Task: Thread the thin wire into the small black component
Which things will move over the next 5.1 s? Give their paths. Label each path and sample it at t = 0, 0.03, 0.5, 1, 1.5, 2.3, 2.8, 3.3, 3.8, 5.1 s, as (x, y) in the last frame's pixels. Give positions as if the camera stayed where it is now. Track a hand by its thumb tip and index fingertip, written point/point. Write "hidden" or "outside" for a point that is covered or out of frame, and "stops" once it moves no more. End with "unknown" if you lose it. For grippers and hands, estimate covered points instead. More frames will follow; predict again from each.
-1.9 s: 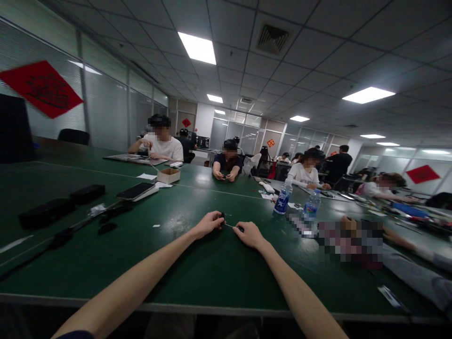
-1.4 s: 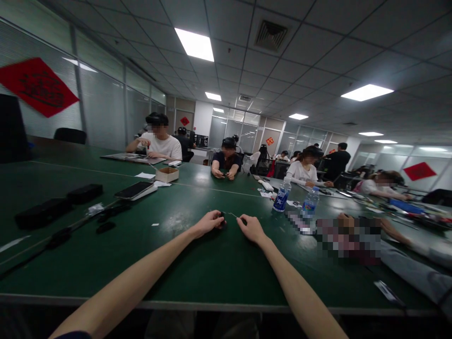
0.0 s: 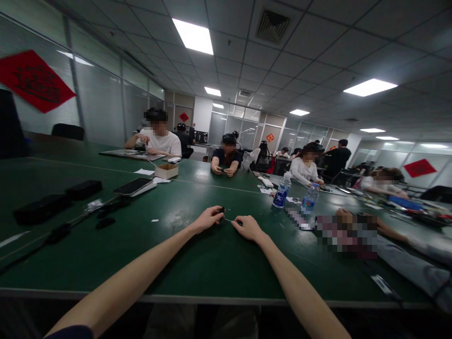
thin wire with dark grip: (230, 220) (230, 221) (229, 219) (240, 207) (228, 219) (229, 219) (229, 218) (234, 213) (229, 219) (239, 206)
right hand: (233, 222)/(234, 224) (233, 222)/(234, 224) (233, 219)/(234, 224) (242, 211)/(239, 219) (232, 220)/(234, 224) (232, 221)/(234, 225) (233, 218)/(234, 224) (238, 215)/(238, 221) (233, 221)/(235, 225) (242, 208)/(240, 217)

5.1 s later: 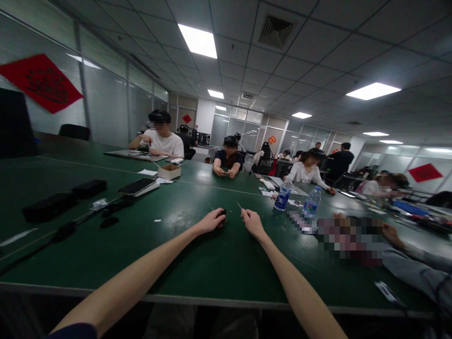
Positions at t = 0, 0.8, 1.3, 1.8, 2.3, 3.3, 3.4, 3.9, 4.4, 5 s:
thin wire with dark grip: (241, 208) (231, 222) stops
right hand: (244, 210)/(242, 219) (235, 224)/(237, 227) stops

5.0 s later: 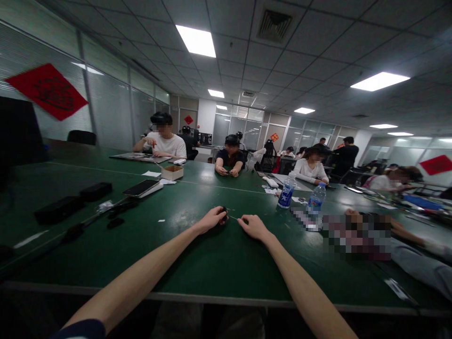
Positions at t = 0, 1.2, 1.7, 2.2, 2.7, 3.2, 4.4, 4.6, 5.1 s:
thin wire with dark grip: (235, 218) (241, 205) (232, 219) (233, 219) (234, 219) (234, 221) (253, 202) (243, 211) (236, 216)
right hand: (239, 220)/(242, 224) (245, 208)/(243, 215) (236, 221)/(237, 224) (237, 221)/(239, 225) (237, 221)/(240, 225) (236, 222)/(239, 225) (255, 204)/(252, 212) (247, 213)/(247, 218) (239, 218)/(241, 222)

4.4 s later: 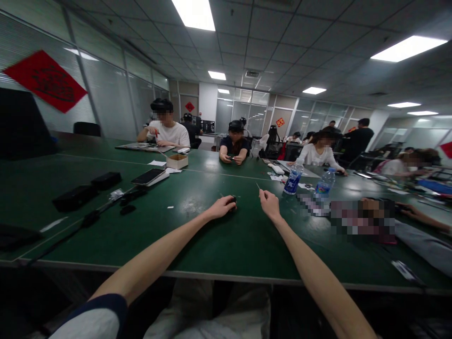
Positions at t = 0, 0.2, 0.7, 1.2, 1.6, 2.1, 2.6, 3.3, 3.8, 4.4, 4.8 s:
thin wire with dark grip: (259, 188) (249, 197) (242, 203) stops
left hand: (237, 204)/(237, 205) (235, 200)/(237, 200) (233, 200)/(235, 198) (233, 205)/(234, 199) (233, 203)/(235, 200) (232, 200)/(234, 200) (233, 202)/(234, 199) (236, 202)/(236, 198) (232, 195)/(233, 197) (234, 200)/(235, 197) (234, 201)/(236, 199)
right hand: (262, 190)/(259, 199) (253, 199)/(254, 205) (245, 204)/(248, 208) stops

